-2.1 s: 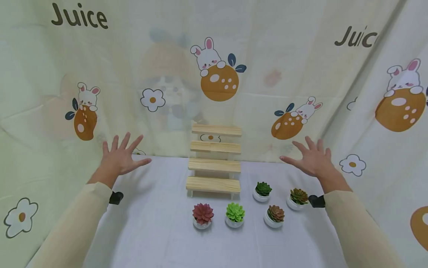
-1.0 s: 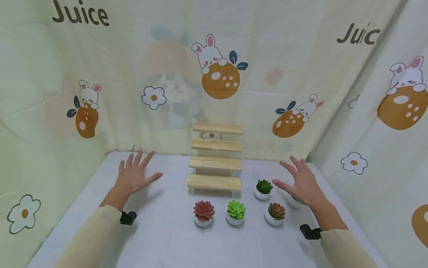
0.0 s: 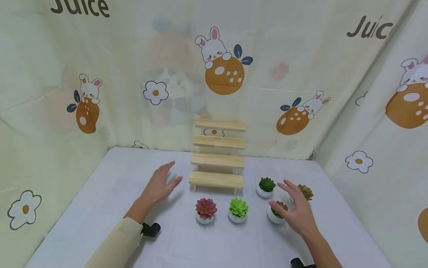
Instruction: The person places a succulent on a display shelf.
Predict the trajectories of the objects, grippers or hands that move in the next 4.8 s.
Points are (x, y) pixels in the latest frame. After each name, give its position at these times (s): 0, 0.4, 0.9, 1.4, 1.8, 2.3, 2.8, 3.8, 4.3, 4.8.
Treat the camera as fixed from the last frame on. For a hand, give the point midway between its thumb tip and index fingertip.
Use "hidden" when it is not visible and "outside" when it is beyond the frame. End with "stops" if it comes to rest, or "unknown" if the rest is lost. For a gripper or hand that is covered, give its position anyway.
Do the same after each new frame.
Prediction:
reddish-brown succulent in white pot: (278, 213) (278, 213) (278, 213) (278, 213) (279, 212) (278, 212) (271, 211) (252, 185) (240, 169) (233, 154)
left hand: (186, 169) (191, 169) (198, 173) stops
right hand: (279, 190) (280, 197) (283, 203) (282, 207) (281, 209) (281, 209) (275, 208) (257, 184) (246, 169) (240, 154)

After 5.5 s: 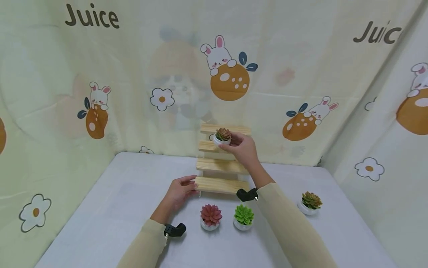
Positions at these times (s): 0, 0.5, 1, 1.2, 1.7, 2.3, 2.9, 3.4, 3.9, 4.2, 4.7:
reddish-brown succulent in white pot: (222, 138) (218, 126) (216, 123) stops
right hand: (229, 139) (224, 127) (222, 124) (222, 123) (222, 123) (227, 125) (237, 138) (256, 154) (271, 172) (283, 183) (306, 194)

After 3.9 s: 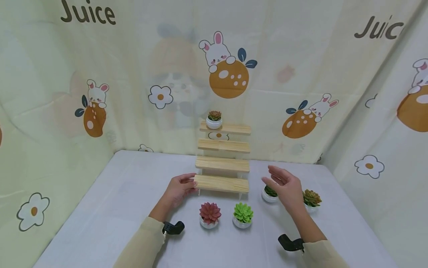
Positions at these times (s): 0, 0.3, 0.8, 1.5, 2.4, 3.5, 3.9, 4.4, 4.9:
olive-yellow succulent in white pot: (311, 200) (311, 200) (311, 200) (311, 200) (309, 201) (308, 200) (304, 196) (290, 184) (275, 174)
right hand: (271, 170) (282, 181) (306, 192) (322, 197) (316, 199) (313, 199) (307, 195) (294, 182) (280, 173)

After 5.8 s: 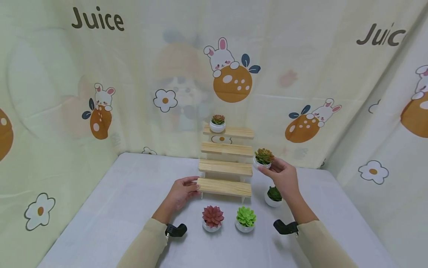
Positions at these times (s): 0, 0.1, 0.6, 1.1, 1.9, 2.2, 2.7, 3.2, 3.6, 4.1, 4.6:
olive-yellow succulent in white pot: (263, 159) (262, 156) (254, 142) (247, 130) (242, 124) stops
right hand: (267, 160) (266, 157) (259, 143) (252, 132) (248, 126) (248, 126) (247, 129) (250, 127) (256, 134) (266, 153) (276, 175)

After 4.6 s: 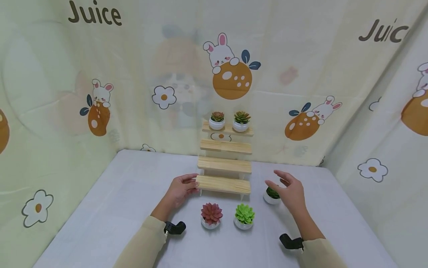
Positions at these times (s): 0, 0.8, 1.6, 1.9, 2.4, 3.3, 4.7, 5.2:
dark green succulent in white pot: (272, 195) (274, 194) (274, 194) (274, 194) (273, 194) (266, 180) (239, 159) (228, 149)
right hand: (275, 173) (281, 189) (279, 192) (278, 192) (278, 192) (271, 179) (245, 159) (234, 149)

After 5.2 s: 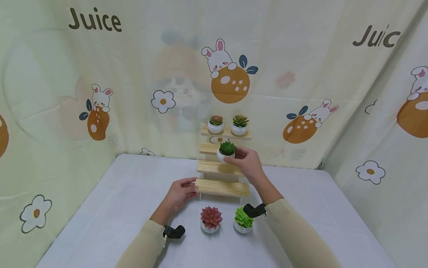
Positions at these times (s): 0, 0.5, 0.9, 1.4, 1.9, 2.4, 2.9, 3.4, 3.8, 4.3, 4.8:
dark green succulent in white pot: (227, 152) (219, 144) (215, 144) stops
right hand: (233, 152) (225, 145) (222, 144) (221, 144) (220, 143) (228, 145) (238, 157) (245, 189) (249, 210) (250, 216) (249, 218)

